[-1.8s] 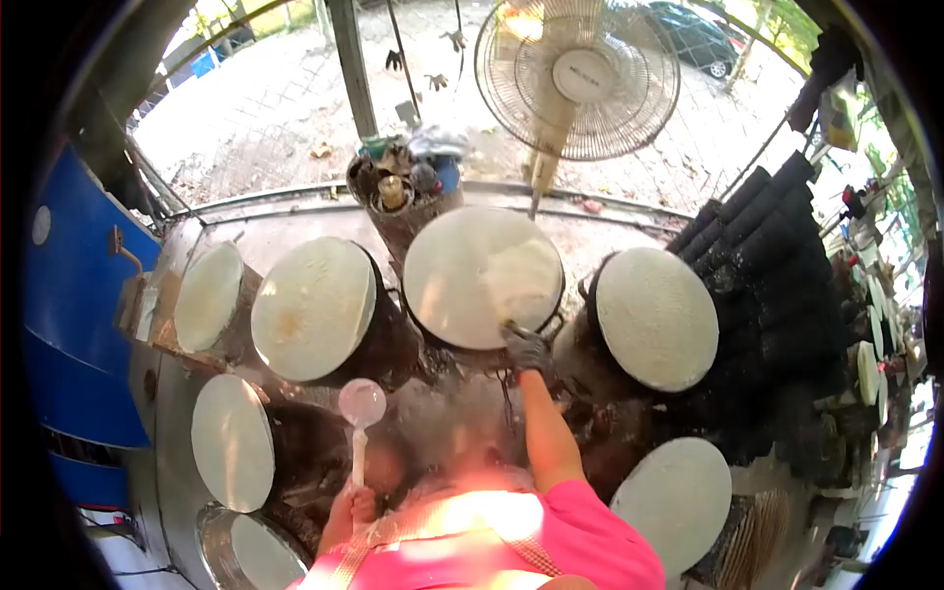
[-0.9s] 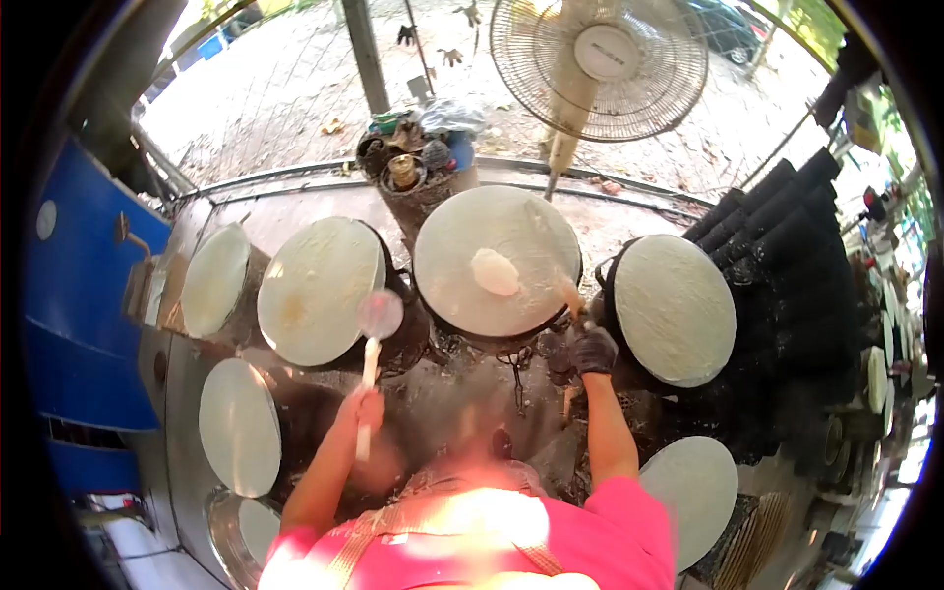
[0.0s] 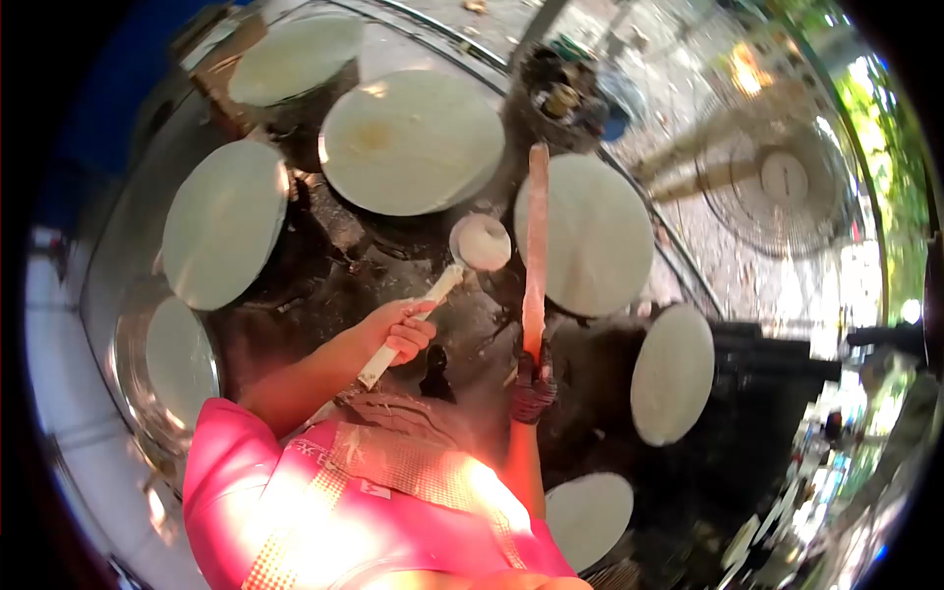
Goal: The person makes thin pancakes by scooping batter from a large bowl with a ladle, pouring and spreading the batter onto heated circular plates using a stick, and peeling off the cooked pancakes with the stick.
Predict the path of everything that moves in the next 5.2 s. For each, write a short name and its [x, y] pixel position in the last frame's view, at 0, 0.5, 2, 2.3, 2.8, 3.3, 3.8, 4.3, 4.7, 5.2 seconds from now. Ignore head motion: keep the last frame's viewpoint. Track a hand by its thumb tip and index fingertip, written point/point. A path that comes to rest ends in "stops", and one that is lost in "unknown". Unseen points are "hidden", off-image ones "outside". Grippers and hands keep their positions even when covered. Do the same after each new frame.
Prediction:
ladle with long pale handle: [443, 286] [306, 312] [220, 353] [193, 373] [182, 344] [162, 309] [151, 412] [181, 425] [126, 433] hidden
long flat wooden spreading stick: [535, 258] [513, 256] outside [260, 5] outside [341, 42] [141, 265] [171, 394] [179, 367] [52, 372]
thin round pancake with browned spot: [410, 142] [410, 142] outside [389, 15] [275, 40] [294, 55] stops
left hand: [430, 302]/[411, 313] [303, 335]/[306, 330] [223, 382]/[224, 387] [195, 393]/[199, 394] [192, 376]/[195, 393] [166, 343]/[171, 362] [162, 422]/[164, 417] [184, 424]/[184, 423] [129, 437]/[132, 433] unknown
right hand: [526, 358]/[545, 352] [524, 336]/[528, 340] outside outside outside [340, 44]/[352, 53] [161, 233]/[166, 224] [167, 369]/[175, 357] [207, 355]/[205, 346] [96, 378]/[96, 375]

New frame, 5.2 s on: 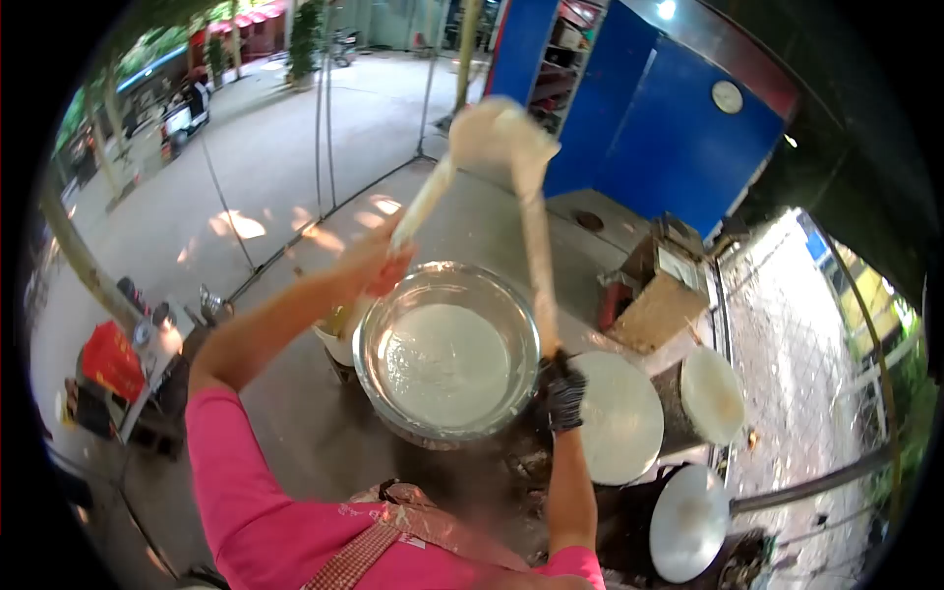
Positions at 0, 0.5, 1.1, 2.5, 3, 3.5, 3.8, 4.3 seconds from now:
ladle with long pale handle: [435, 184] [565, 379] [722, 527] [652, 476] [655, 481] [655, 488] [643, 508] [631, 510]
long flat wooden spreading stick: [538, 258] [576, 432] outside [694, 552] [704, 526] [720, 549] [709, 532] [729, 515]
left hand: [412, 246]/[416, 221] [531, 404]/[544, 397] [705, 543]/[711, 534] [623, 482]/[637, 469] [626, 495]/[640, 478] [627, 511]/[639, 492] [626, 530]/[629, 518] [617, 536]/[617, 524]
right hand: [550, 361]/[548, 358] [568, 514]/[563, 510] outside [677, 570]/[675, 572] [679, 571]/[686, 562] [701, 571]/[699, 567] [704, 566]/[702, 562] [719, 552]/[716, 551]

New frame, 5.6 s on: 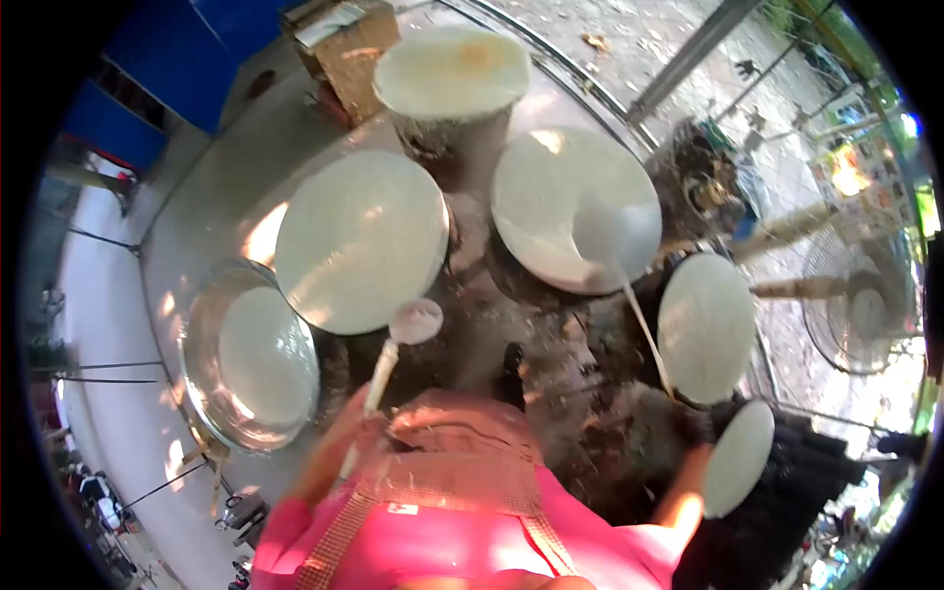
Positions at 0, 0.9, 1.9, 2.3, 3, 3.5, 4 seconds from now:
ladle with long pale handle: [385, 366] [338, 405] [441, 368] [434, 377] [402, 361] [508, 244] [486, 319]
long flat wooden spreading stick: [646, 333] [584, 304] [601, 320] [646, 245] [661, 253] [638, 259] [559, 281]
left hand: [383, 416]/[381, 382] [335, 447]/[335, 445] [424, 410]/[432, 388] [422, 417]/[428, 395] [388, 393]/[397, 383] [516, 264]/[503, 273] [497, 341]/[495, 333]
right hand: [692, 364]/[692, 356] [566, 334]/[567, 330] [627, 343]/[625, 343] [635, 277]/[636, 275] [648, 295]/[644, 291] [643, 326]/[645, 325] [608, 358]/[598, 354]

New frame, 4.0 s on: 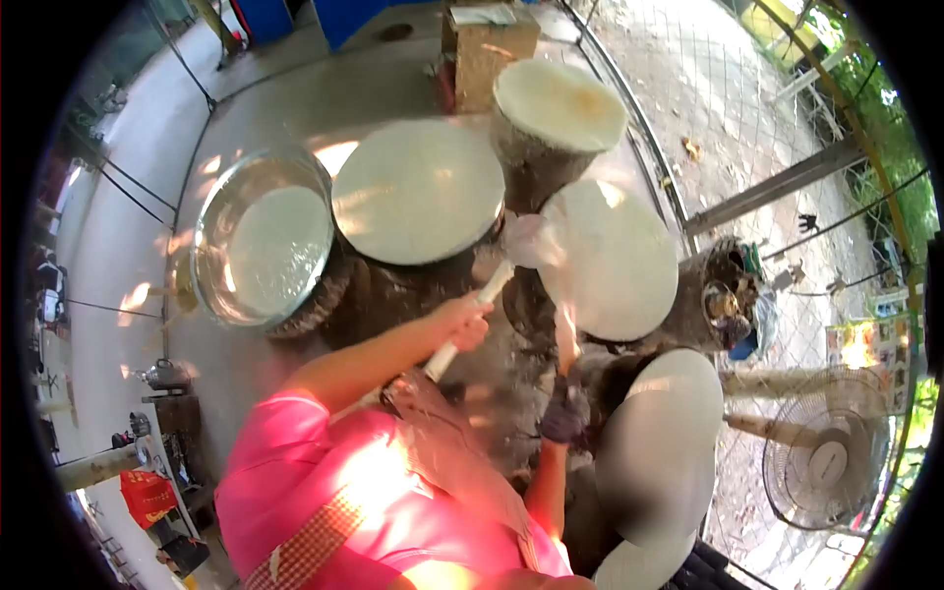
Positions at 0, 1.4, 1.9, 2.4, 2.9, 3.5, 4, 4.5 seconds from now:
ladle with long pale handle: [494, 285] [209, 282] [183, 258] [208, 258] [213, 272] [259, 298] [347, 529] [384, 551]
long flat wooden spreading stick: [563, 302] [391, 221] [336, 160] [497, 220] [392, 220] [370, 279] outside outside
left hand: [493, 306]/[494, 302] [198, 304]/[207, 295] [171, 280]/[180, 272] [192, 278]/[205, 272] [200, 294]/[187, 307] [235, 301]/[231, 306] [319, 514]/[325, 513] [365, 535]/[365, 536]
right hand: [574, 387]/[567, 383] [372, 292]/[378, 284] [317, 201]/[321, 203] [441, 285]/[445, 281] [358, 254]/[365, 256] [336, 349]/[351, 351] [335, 585]/outside outside

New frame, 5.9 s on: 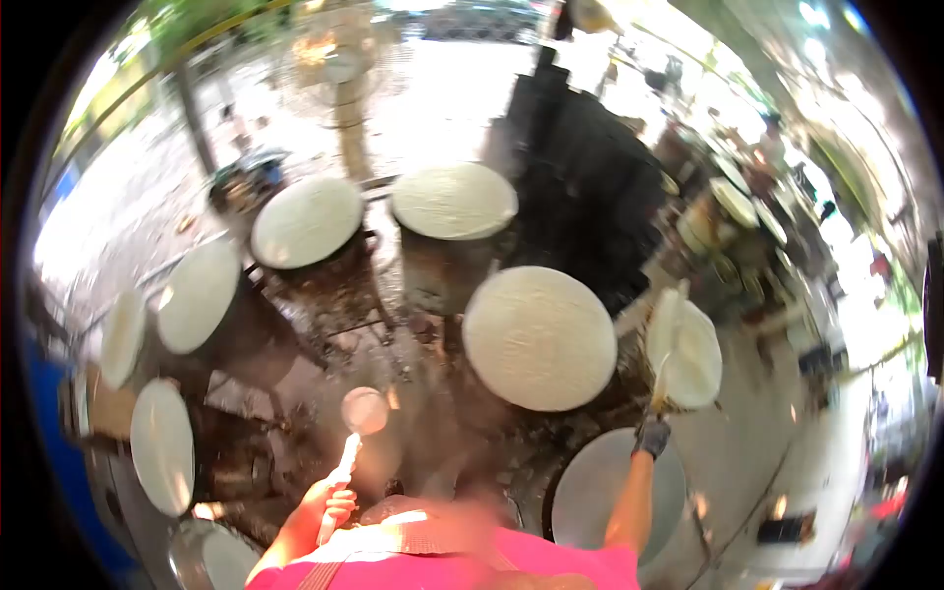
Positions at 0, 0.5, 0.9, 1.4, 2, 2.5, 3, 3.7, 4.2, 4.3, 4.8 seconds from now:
ladle with long pale handle: [350, 453] outside outside outside hidden hidden outside [626, 490] [587, 508] [554, 512] [533, 512]
long flat wooden spreading stick: [665, 358] [291, 492] outside outside hidden outside outside [680, 564] [660, 530] [669, 535] [621, 488]
left hand: [335, 481]/[348, 481] outside outside outside unknown
right hand: [651, 410]/[646, 416] [358, 487]/[361, 488] [256, 582]/[252, 568] outside/[282, 584] unknown

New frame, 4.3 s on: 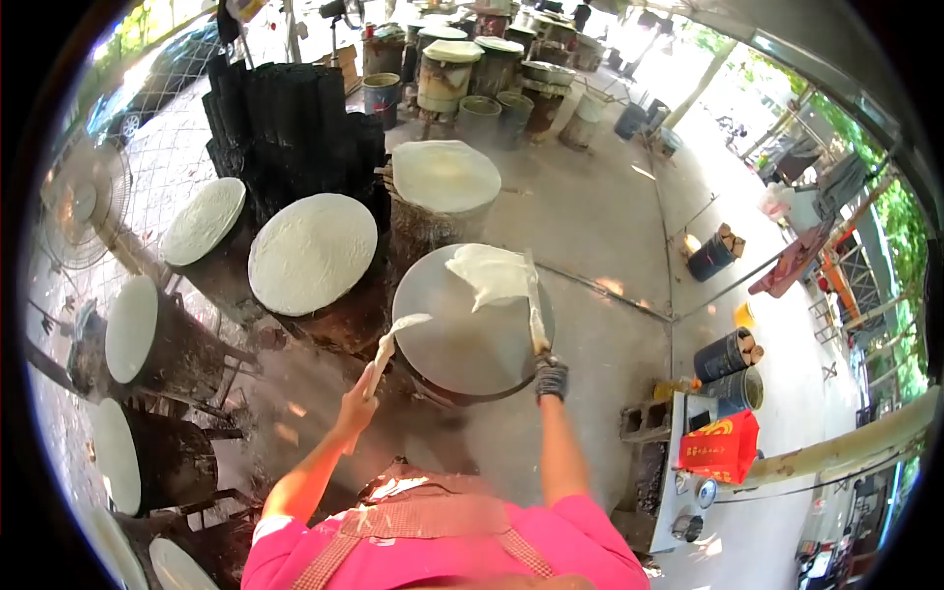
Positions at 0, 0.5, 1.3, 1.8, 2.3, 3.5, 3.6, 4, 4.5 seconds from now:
ladle with long pale handle: [382, 354] [370, 368] [364, 413] [360, 438] [356, 457] [323, 484] [314, 481] [291, 499] [298, 523]
long flat wooden spreading stick: [535, 307] [461, 305] [491, 311] [480, 272] [447, 295] [549, 394] [537, 391] [474, 410] [494, 378]
left hand: [373, 396]/[371, 362] [360, 410]/[358, 377] [376, 455]/[371, 439] [372, 465]/[377, 450] [369, 483]/[370, 484] [333, 510]/[334, 510] [320, 509]/[322, 504] [294, 542]/[298, 516] [305, 566]/[310, 541]
right hand: [523, 351]/[519, 349] [494, 359]/[499, 352] [533, 334]/[531, 337] [529, 310]/[522, 311] [518, 306]/[515, 306] [595, 408]/[597, 406] [571, 439]/[573, 437] [478, 458]/[485, 457] [498, 435]/[502, 437]

